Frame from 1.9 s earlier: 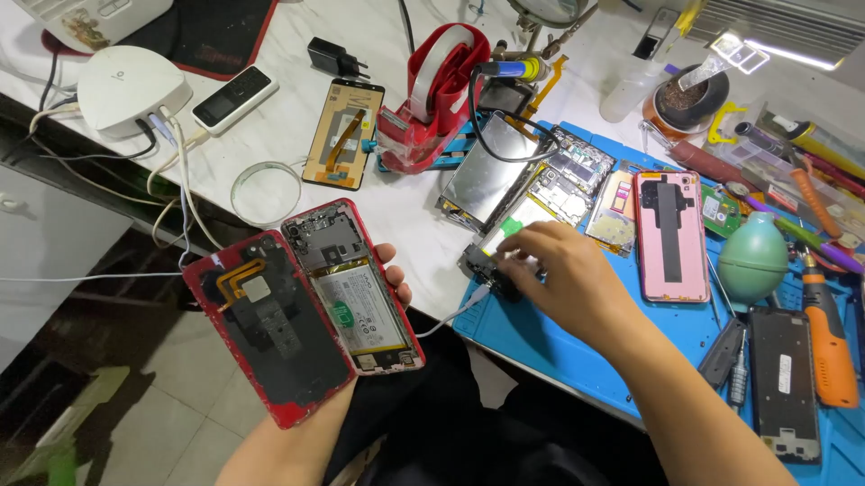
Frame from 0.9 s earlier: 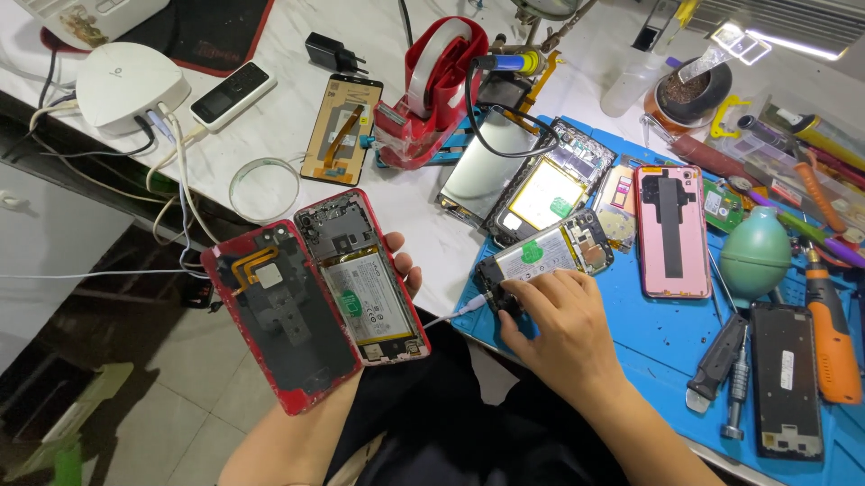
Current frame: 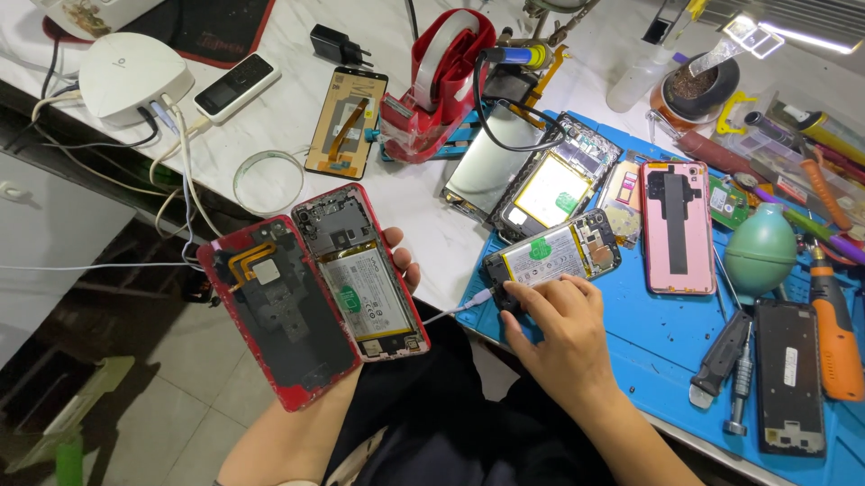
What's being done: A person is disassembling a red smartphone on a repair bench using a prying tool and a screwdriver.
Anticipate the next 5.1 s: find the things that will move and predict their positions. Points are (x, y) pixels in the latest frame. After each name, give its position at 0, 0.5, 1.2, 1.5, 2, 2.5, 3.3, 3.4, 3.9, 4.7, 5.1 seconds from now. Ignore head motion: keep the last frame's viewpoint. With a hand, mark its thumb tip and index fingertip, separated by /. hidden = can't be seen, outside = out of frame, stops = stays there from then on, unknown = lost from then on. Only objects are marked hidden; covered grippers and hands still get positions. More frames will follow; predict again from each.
red smartphone with loose back cover: (326, 292) (329, 291) (358, 294) (372, 304) (378, 302) (331, 299) (355, 299) (359, 297) (348, 304) (369, 300) (370, 303)
black opened phone with exposed battery: (551, 257) (551, 258) (555, 259) (545, 267) (534, 215) (544, 194) (556, 192) stops
small black phone speaker module: (500, 282) (500, 283) (647, 274) (717, 270) stops
left hand: (331, 242)/(397, 236) (341, 245)/(402, 236) (371, 244)/(435, 243) (388, 249)/(455, 257) (389, 249)/(459, 245) (342, 230)/(400, 228) (379, 244)/(432, 246) (381, 242)/(436, 244) (374, 249)/(426, 249) (394, 253)/(447, 253) (394, 251)/(449, 254)
right hand: (505, 312)/(510, 288) (504, 315)/(520, 296) (641, 274)/(653, 252) (588, 261)/(544, 226) (591, 219)/(554, 179) (622, 211)/(582, 172) (586, 320)/(573, 304) (585, 320)/(571, 307) (575, 298)/(570, 302) (590, 268)/(589, 268) (589, 254)/(585, 259)

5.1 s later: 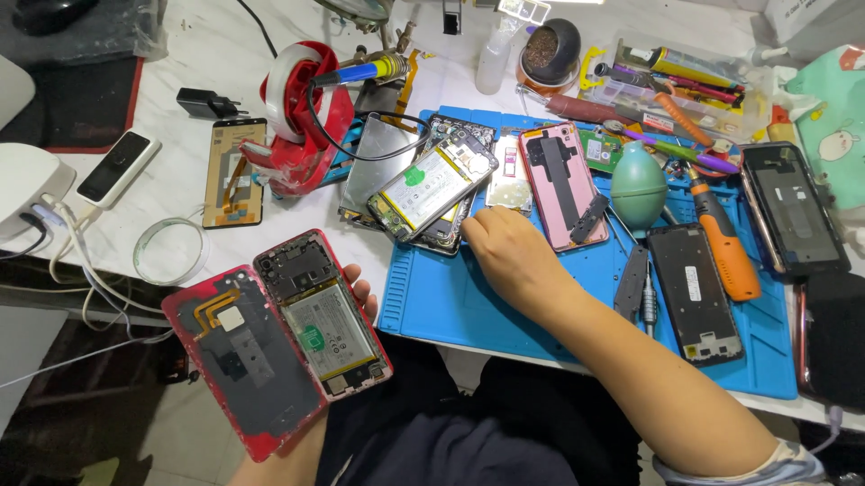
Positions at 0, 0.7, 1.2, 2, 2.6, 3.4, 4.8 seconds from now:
red smartphone with loose back cover: (285, 336) (285, 337) (279, 340) (288, 335) (291, 335) (556, 180) (551, 184)
pink phone back cover: (564, 188) (564, 188) (564, 188) (548, 174) (795, 176) (775, 198) (775, 198)
silver precision screwdriver: (649, 302) (649, 302) (649, 302) (649, 302) (649, 302) (649, 287) (695, 241)
left hand: (298, 280)/(352, 268) (297, 283)/(351, 270) (287, 289)/(345, 274) (302, 284)/(358, 274) (324, 272)/(373, 270) (557, 132)/(627, 141) (543, 137)/(622, 142)
right hand: (479, 233)/(476, 238) (471, 273)/(471, 281) (581, 191)/(580, 187) (538, 211)/(565, 177) (761, 198)/(841, 157) (636, 328)/(656, 313) (707, 242)/(709, 228)

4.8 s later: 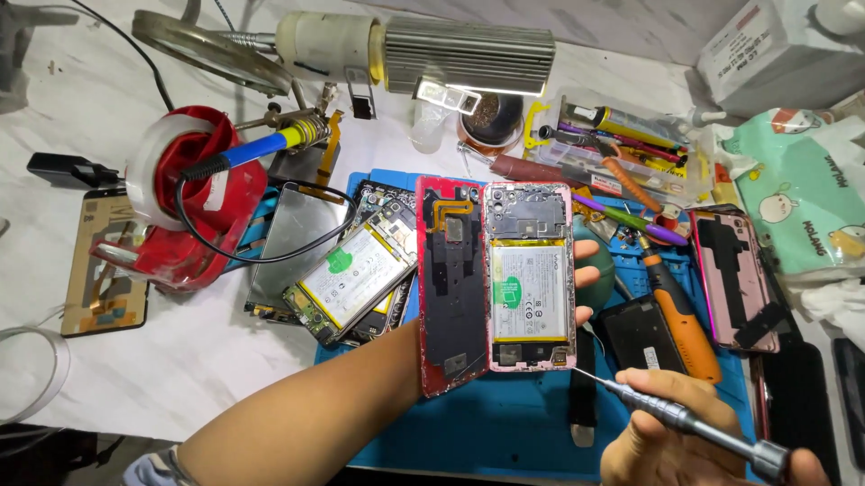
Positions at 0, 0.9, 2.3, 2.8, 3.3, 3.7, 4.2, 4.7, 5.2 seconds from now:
red smartphone with loose back cover: (503, 281) (514, 281) (534, 258) (535, 261) (530, 253) (529, 244) (532, 279) (545, 293) (545, 295)
silver precision screwdriver: (683, 418) (638, 386) (430, 445) (430, 445) (430, 445) (446, 410) (709, 400) (664, 409) (654, 410)
left hand: (491, 227)/(579, 235) (449, 248)/(557, 233) (553, 285)/(489, 186) (556, 289)/(493, 185) (528, 252)/(492, 182) (512, 247)/(484, 180) (562, 276)/(527, 205) (576, 295)/(547, 231) (577, 300)/(549, 231)
right hand: (692, 403)/(690, 373) (609, 388)/(643, 359) (563, 354)/(571, 324) (572, 358)/(576, 329) (519, 391)/(530, 381) (466, 465)/(471, 447) (743, 384)/(681, 401) (618, 357)/(622, 348) (609, 356)/(610, 356)

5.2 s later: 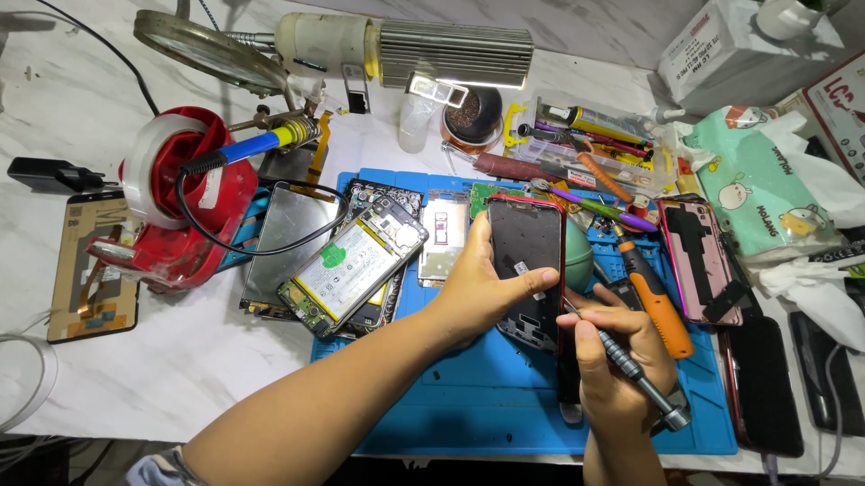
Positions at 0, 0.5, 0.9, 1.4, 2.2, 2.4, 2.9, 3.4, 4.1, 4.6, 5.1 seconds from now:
red smartphone with loose back cover: (526, 271) (528, 273) (529, 276) (524, 273) (518, 271) (517, 271) (515, 270) (524, 279) (487, 232) (497, 242) (500, 252)
silver precision screwdriver: (627, 366) (634, 373) (640, 378) (639, 383) (596, 380) (591, 379) (574, 374) (584, 371) (500, 384) (532, 366) (532, 366)
black-handled prying tool: (569, 377) (569, 377) (569, 377) (569, 377) (569, 377) (569, 377) (569, 377) (569, 377) (569, 377) (571, 357) (628, 369)
left hand: (555, 273)/(527, 214) (558, 276)/(529, 217) (560, 279)/(530, 219) (553, 274)/(524, 212) (542, 255)/(508, 220) (540, 253)/(507, 220) (539, 251)/(505, 224) (549, 262)/(518, 234) (518, 223)/(469, 193) (524, 231)/(482, 188) (529, 237)/(494, 192)
right hand: (586, 322)/(586, 322) (588, 327)/(585, 328) (589, 331)/(586, 334) (586, 333)/(580, 338) (573, 347)/(587, 335) (563, 341)/(575, 335) (550, 332)/(566, 330) (551, 324)/(561, 323) (490, 354)/(482, 352) (550, 387)/(570, 345) (599, 344)/(609, 341)

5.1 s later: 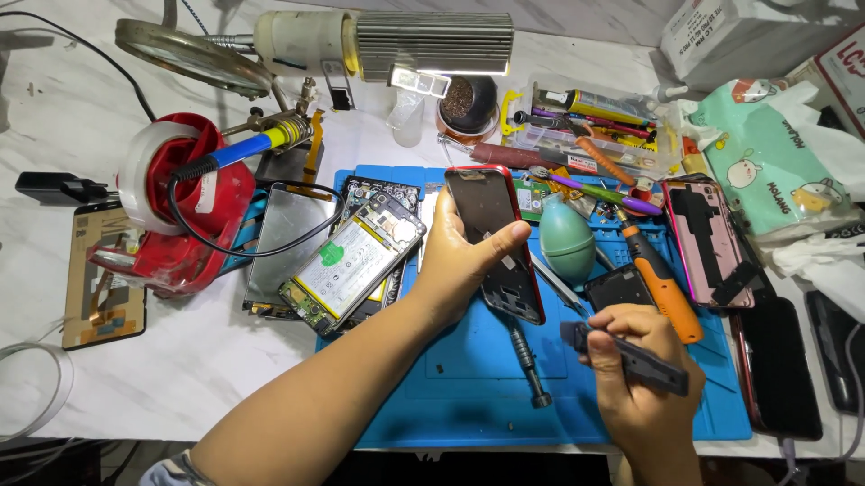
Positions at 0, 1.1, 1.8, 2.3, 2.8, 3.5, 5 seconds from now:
red smartphone with loose back cover: (495, 243) (533, 296) (555, 262) (571, 273) (561, 293) (576, 286) (556, 309)
black-handled prying tool: (626, 356) (630, 373) (661, 360) (676, 351) (669, 349) (667, 351) (648, 411)
left hand: (522, 226)/(488, 182) (543, 264)/(547, 225) (578, 299)/(527, 231) (568, 287)/(554, 249) (575, 299)/(564, 249) (568, 296)/(581, 265) (581, 334)/(543, 277)
right hand: (598, 332)/(609, 329) (587, 342)/(611, 334) (627, 324)/(656, 316) (645, 308)/(671, 305) (637, 308)/(663, 304) (638, 308)/(661, 307) (620, 384)/(641, 377)

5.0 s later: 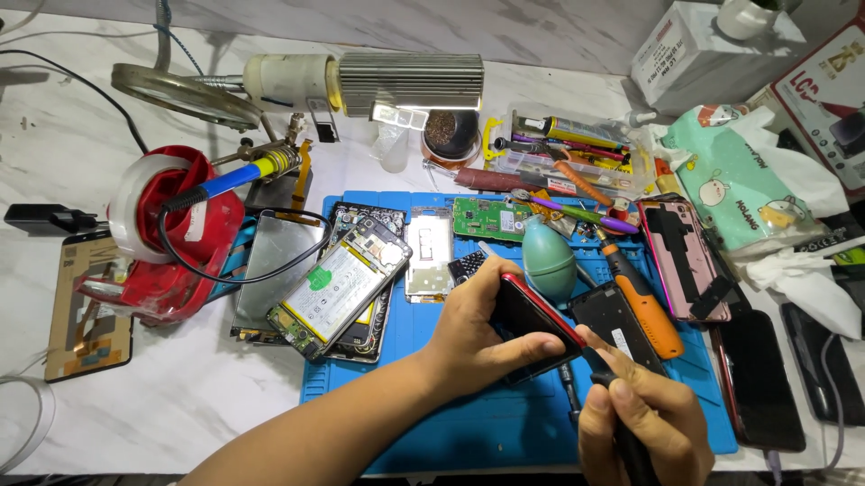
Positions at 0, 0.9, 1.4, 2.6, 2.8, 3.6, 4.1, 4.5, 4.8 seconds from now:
red smartphone with loose back cover: (535, 324) (496, 306) (507, 324) (520, 325) (515, 321) (517, 312) (530, 304) (526, 304) (524, 301)
black-handled prying tool: (619, 418) (563, 412) (595, 410) (591, 418) (583, 414) (624, 409) (654, 405) (591, 418) (602, 410)
left hand: (559, 348)/(522, 293) (510, 279)/(483, 258) (517, 282)/(499, 276) (541, 317)/(500, 291) (537, 305)/(495, 286) (555, 313)/(498, 256) (570, 354)/(523, 277) (565, 338)/(506, 277) (562, 328)/(503, 275)
right hand: (596, 395)/(613, 386) (534, 366)/(541, 367) (560, 367)/(589, 365) (567, 374)/(596, 386) (560, 364)/(586, 375) (594, 366)/(620, 362) (613, 372)/(632, 359) (573, 366)/(582, 358) (585, 356)/(595, 348)

